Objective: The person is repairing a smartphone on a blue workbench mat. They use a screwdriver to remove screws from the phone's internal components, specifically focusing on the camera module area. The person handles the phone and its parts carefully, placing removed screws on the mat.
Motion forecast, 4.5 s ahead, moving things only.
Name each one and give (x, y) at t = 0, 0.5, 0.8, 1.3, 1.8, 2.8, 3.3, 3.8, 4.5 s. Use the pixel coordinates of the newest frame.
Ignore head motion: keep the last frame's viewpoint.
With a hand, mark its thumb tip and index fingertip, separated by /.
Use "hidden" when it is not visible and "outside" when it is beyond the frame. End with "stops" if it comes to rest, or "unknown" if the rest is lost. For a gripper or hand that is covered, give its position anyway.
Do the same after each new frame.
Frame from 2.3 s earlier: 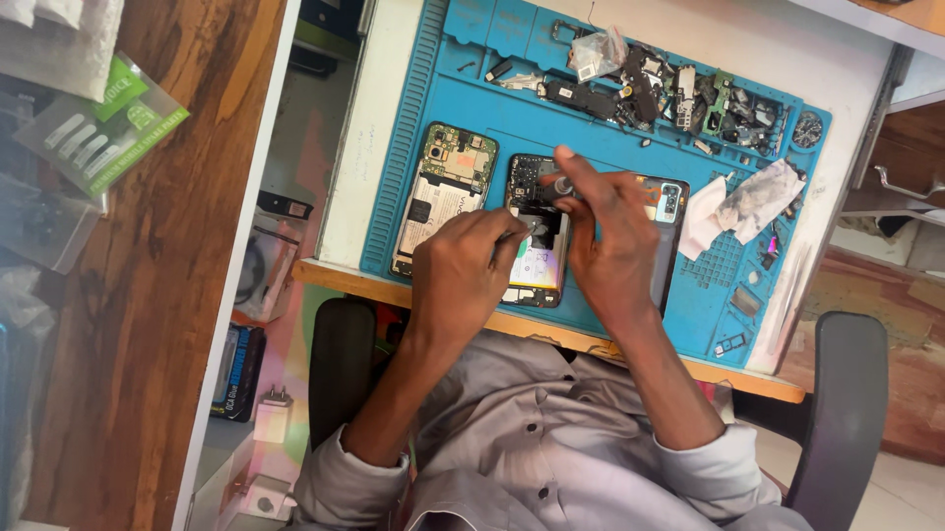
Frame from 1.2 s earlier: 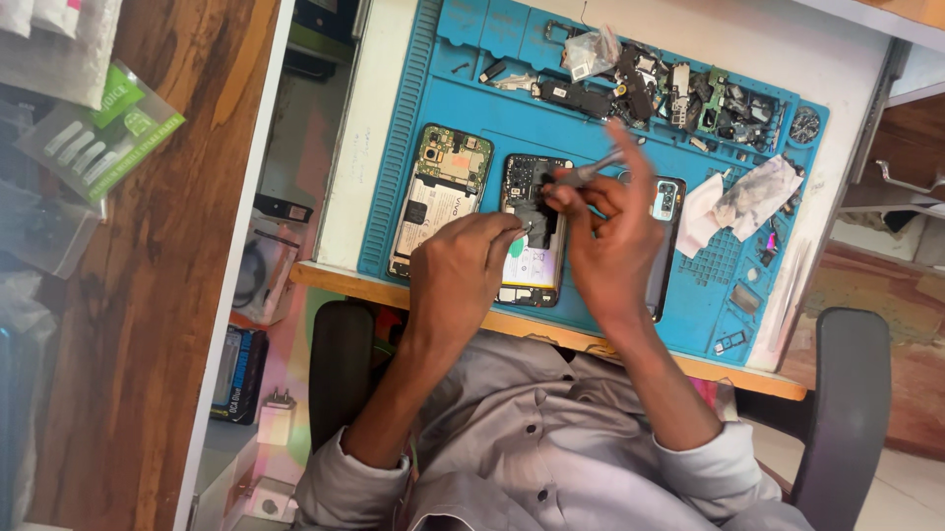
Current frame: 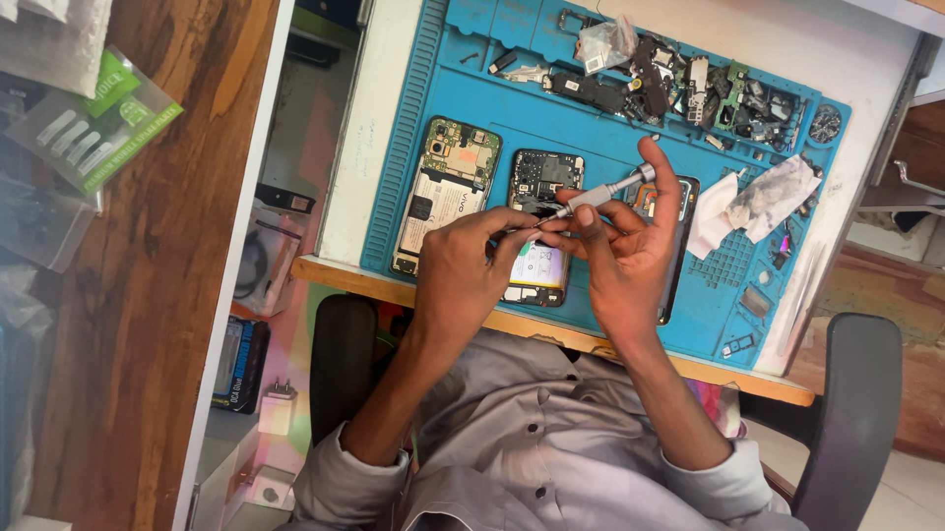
silver precision screwdriver: (596, 196) (600, 199) (622, 177) (604, 119) (576, 128) (542, 136) stops
left hand: (533, 230)/(529, 218) (533, 227)/(528, 218) (536, 235)/(520, 175) (532, 240)/(529, 202) (534, 241)/(528, 203) (535, 248)/(529, 211) stops
right hand: (583, 209)/(648, 148) (580, 213)/(656, 151) (604, 189)/(688, 132) (582, 130)/(656, 70) (563, 142)/(608, 81) (558, 151)/(542, 101) (579, 153)/(542, 98) (554, 147)/(550, 95) (564, 150)/(542, 101)

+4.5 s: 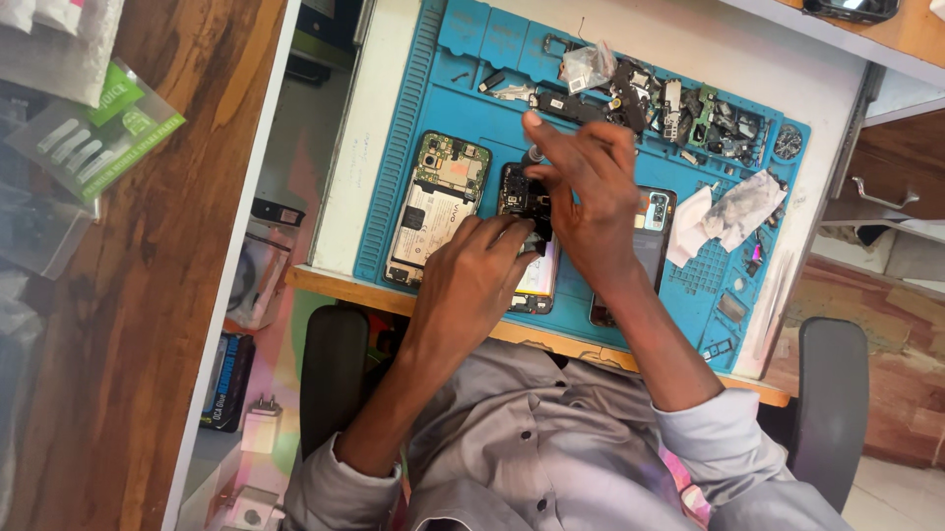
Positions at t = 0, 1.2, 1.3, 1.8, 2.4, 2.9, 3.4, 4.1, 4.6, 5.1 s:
silver precision screwdriver: (534, 155) (692, 267) (692, 266) (679, 253) (618, 219) (599, 147) (590, 141) (605, 143) (609, 143) (592, 134)
left hand: (531, 258)/(526, 225) (555, 261)/(550, 235) (557, 261)/(552, 235) (563, 265)/(559, 234) (544, 262)/(547, 249) (518, 255)/(531, 235) (518, 254)/(528, 227) (522, 252)/(526, 227) (523, 242)/(520, 227) (523, 243)/(521, 224)
right hand: (554, 163)/(536, 116) (678, 272)/(737, 228) (677, 273)/(737, 229) (669, 259)/(726, 215) (608, 226)/(664, 174) (580, 157)/(641, 104) (569, 152)/(634, 97) (585, 153)/(654, 101) (585, 153)/(656, 106) (567, 140)/(639, 91)

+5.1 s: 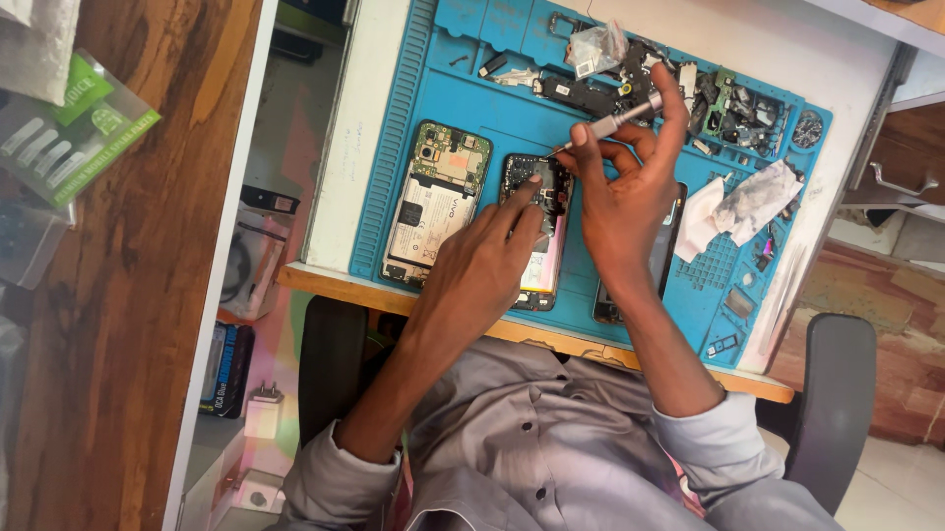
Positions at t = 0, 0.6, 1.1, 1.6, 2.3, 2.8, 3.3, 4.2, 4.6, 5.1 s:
silver precision screwdriver: (605, 125) (600, 127) (596, 128) (599, 131) (551, 150) (550, 148) (554, 144) (575, 130) (563, 164) (559, 169)
left hand: (528, 241)/(526, 221) (523, 225)/(512, 213) (518, 226)/(526, 202) (529, 213)/(516, 159) (530, 221)/(515, 199) (529, 217)/(514, 209) (526, 232)/(513, 226) (511, 214)/(503, 204) stops
right hand: (578, 132)/(659, 78) (572, 133)/(652, 80) (572, 140)/(650, 84) (571, 142)/(650, 84) (568, 157)/(549, 105) (588, 164)/(553, 106) (562, 153)/(562, 101) (565, 147)/(596, 85) (548, 181)/(614, 100) (543, 185)/(608, 104)

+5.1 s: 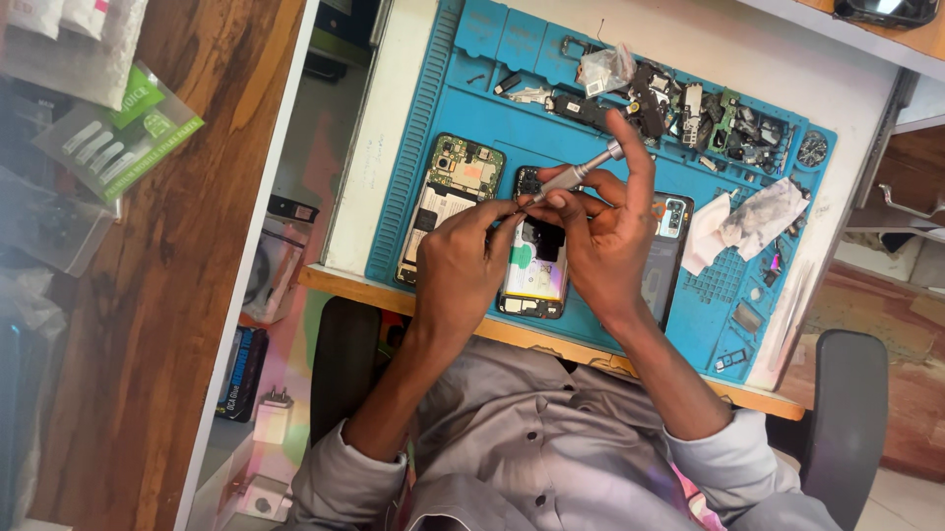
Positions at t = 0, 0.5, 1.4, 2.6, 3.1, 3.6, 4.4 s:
silver precision screwdriver: (570, 177) (583, 163) (536, 172) (530, 176) (711, 191) (704, 274) (620, 129)
left hand: (517, 218)/(512, 207) (524, 227)/(499, 179) (525, 236)/(510, 210) (521, 236)/(503, 196) (533, 248)/(523, 215) (554, 259)/(551, 234) (557, 266)/(552, 210)
right hand: (554, 192)/(616, 119) (567, 176)/(636, 109) (535, 178)/(546, 124) (554, 180)/(524, 137) (703, 200)/(771, 144) (685, 282)/(749, 237) (603, 131)/(647, 72)

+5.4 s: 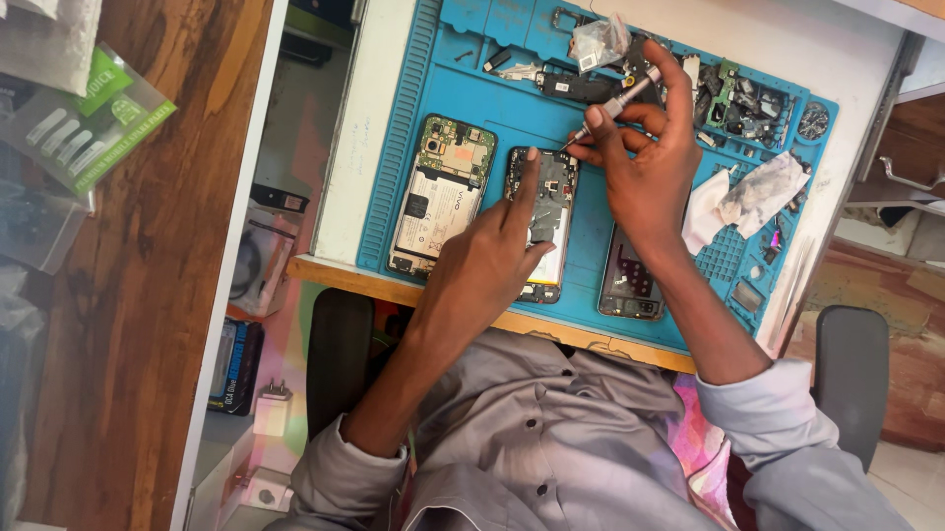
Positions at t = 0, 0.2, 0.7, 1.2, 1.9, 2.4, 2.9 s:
silver precision screwdriver: (611, 108) (613, 108) (612, 109) (608, 112) (584, 134) (564, 163) (573, 142)
left hand: (553, 251)/(529, 152) (550, 252)/(522, 152) (550, 255)/(525, 158) (550, 253)/(540, 173) (548, 252)/(543, 186) (546, 252)/(543, 192) (543, 250)/(542, 200)
right hand: (595, 114)/(650, 45) (598, 113)/(653, 47) (593, 114)/(651, 48) (595, 123)/(641, 60) (602, 138)/(589, 87) (573, 155)/(557, 113) (571, 146)/(568, 103)

